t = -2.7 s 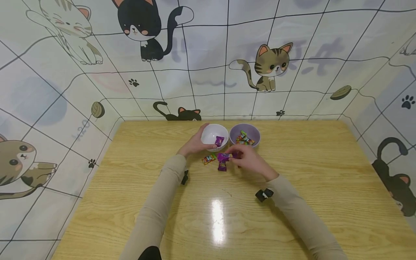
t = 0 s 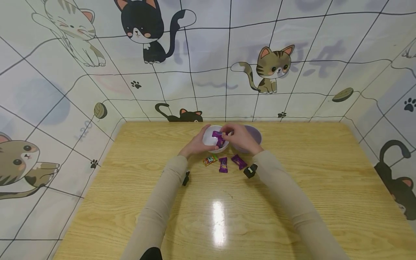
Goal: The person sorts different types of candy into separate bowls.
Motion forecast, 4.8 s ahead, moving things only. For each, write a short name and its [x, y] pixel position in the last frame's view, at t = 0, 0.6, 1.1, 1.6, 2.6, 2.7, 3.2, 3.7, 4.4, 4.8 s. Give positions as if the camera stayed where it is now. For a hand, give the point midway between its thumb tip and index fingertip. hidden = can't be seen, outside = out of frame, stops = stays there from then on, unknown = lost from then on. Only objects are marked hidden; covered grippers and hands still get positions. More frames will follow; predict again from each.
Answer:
purple wrapped candy: [224, 165] [224, 165] [224, 165] [224, 165] [223, 166] [223, 166] [222, 170] stops
right hand: [224, 134] [225, 134] [228, 140] [229, 150] [225, 165] [224, 166] [226, 169] [224, 172] stops

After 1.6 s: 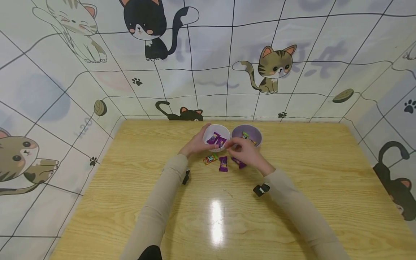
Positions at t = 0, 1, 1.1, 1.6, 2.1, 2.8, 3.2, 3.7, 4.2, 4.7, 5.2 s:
purple wrapped candy: [223, 164] [223, 165] [223, 165] [222, 169] [221, 171] [220, 171] [220, 170] [222, 168] [224, 166] [227, 163] [230, 156]
right hand: [230, 149] [225, 164] [225, 165] [226, 168] [225, 171] [224, 171] [223, 171] [225, 171] [228, 168] [232, 165] [234, 158]

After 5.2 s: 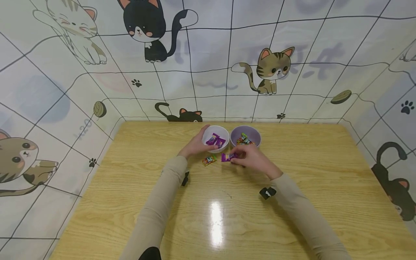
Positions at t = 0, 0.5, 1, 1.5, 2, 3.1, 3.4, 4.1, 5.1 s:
purple wrapped candy: [229, 157] [229, 151] [229, 145] [227, 140] [224, 138] [217, 137] stops
right hand: [233, 159] [234, 152] [234, 146] [232, 141] [229, 139] [221, 134] [227, 137] [234, 147] [240, 161]

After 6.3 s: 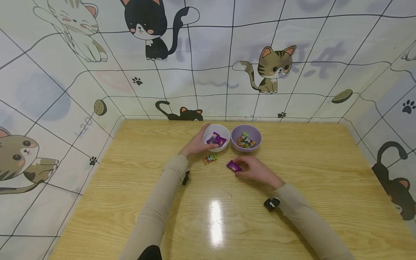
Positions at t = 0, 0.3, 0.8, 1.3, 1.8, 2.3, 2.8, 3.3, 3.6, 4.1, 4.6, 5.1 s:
purple wrapped candy: [235, 167] [234, 168] [232, 169] [232, 167] [228, 161] [229, 151] [228, 140] [224, 135] [222, 134] [219, 132] [218, 138] [218, 138]
right hand: [237, 169] [235, 170] [233, 171] [232, 169] [231, 162] [230, 152] [230, 141] [227, 136] [223, 135] [221, 131] [227, 137] [229, 143]

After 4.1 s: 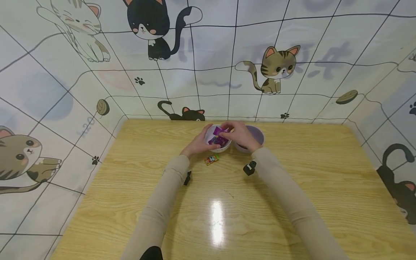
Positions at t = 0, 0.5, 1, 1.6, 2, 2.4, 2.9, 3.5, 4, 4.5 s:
green and orange wrapped candy: [212, 160] [212, 160] [212, 160] [212, 160] [212, 160] [211, 160] [211, 163] [216, 165] [218, 165] [220, 166]
right hand: [223, 131] [229, 138] [231, 144] [223, 160] [218, 163] [215, 164] [211, 165] [215, 167] [219, 168] [221, 169]

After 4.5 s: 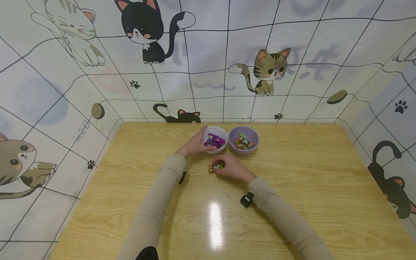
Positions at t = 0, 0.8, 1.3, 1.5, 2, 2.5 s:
green and orange wrapped candy: [216, 167] [226, 165] [230, 161] [233, 159] [240, 151] [247, 145]
right hand: [216, 170] [225, 168] [230, 163] [233, 160] [242, 153] [250, 147]

